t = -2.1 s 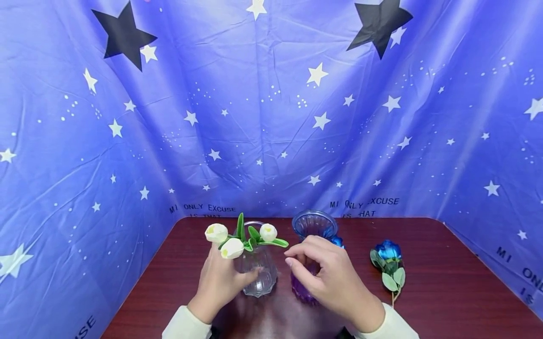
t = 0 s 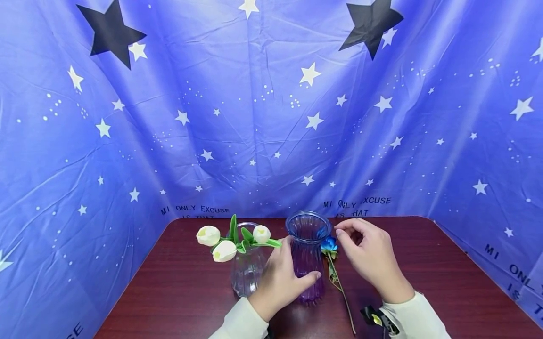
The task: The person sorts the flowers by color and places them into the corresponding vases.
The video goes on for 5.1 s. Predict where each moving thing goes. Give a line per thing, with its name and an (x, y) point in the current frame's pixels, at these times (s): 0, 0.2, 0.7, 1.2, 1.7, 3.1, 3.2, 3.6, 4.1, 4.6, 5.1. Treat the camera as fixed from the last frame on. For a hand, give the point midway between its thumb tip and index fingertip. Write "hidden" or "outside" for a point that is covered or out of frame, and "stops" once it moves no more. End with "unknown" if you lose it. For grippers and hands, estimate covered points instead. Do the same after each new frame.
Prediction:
blue rose: (331, 252) (331, 252) (331, 252) (331, 252) (331, 252) (331, 253) (331, 253) (331, 253) (333, 250) (333, 244) (337, 236)
right hand: (345, 231) (345, 233) (342, 244) (341, 256) (340, 265) (341, 273) (341, 273) (340, 273) (342, 268) (343, 261) (347, 254)

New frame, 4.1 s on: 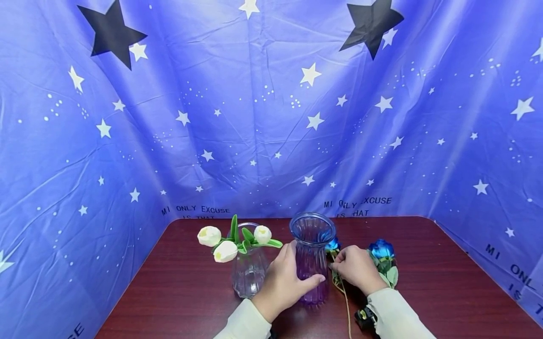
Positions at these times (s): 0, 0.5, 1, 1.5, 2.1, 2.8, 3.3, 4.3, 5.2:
blue rose: (333, 250) (334, 245) (338, 236) (341, 228) (343, 221) (344, 211) (352, 208) (369, 204) (396, 206)
right hand: (343, 268) (344, 262) (348, 254) (354, 245) (355, 238) (357, 229) (359, 226) (368, 224) (385, 222)

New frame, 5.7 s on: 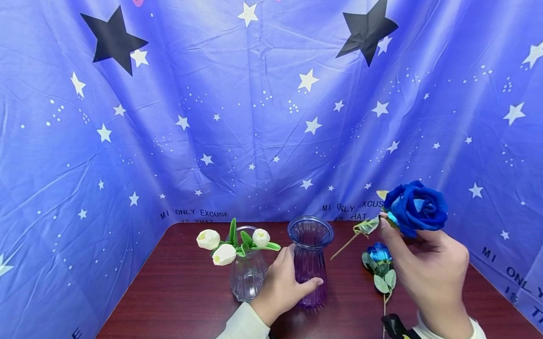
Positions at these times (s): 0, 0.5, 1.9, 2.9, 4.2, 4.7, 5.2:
blue rose: (411, 212) (428, 212) (429, 222) (380, 224) (336, 235) (320, 233) (316, 237)
right hand: (394, 221) (408, 221) (405, 220) (370, 231) (345, 252) (331, 248) (330, 248)

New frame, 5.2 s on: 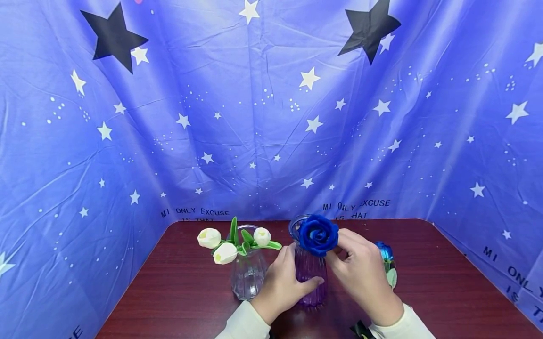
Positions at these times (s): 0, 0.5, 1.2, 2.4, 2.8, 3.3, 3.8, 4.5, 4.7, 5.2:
blue rose: (317, 236) (309, 238) (299, 236) stops
right hand: (331, 247) (323, 247) (321, 248) (341, 237) (348, 234) (354, 236) (358, 241) (365, 247) (369, 249) (376, 255)

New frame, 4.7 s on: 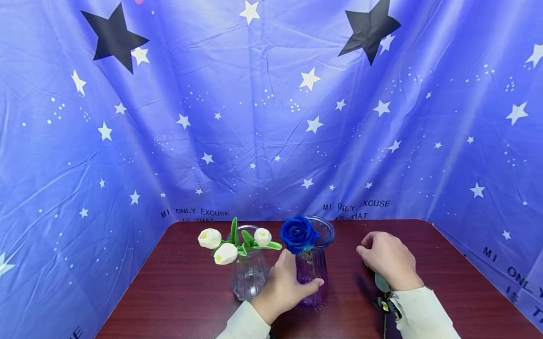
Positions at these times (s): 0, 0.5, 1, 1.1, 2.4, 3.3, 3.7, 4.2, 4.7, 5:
blue rose: (379, 279) (379, 279) (372, 256) (373, 254) (383, 250) (382, 246) (381, 237) (376, 238) (382, 225) (392, 215)
right hand: (369, 250) (376, 255) (384, 263) (384, 263) (392, 265) (393, 260) (390, 250) (388, 243) (387, 234) (392, 227)

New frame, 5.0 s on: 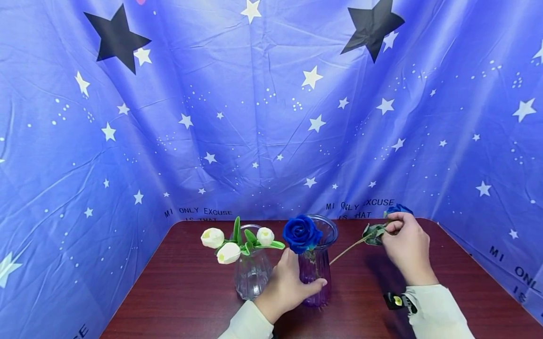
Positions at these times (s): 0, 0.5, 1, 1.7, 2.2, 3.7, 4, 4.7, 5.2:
blue rose: (395, 215) (403, 213) (398, 199) (388, 201) (395, 197) hidden hidden (383, 209) (361, 215)
right hand: (396, 226) (390, 217) (397, 214) (398, 208) (399, 201) unknown

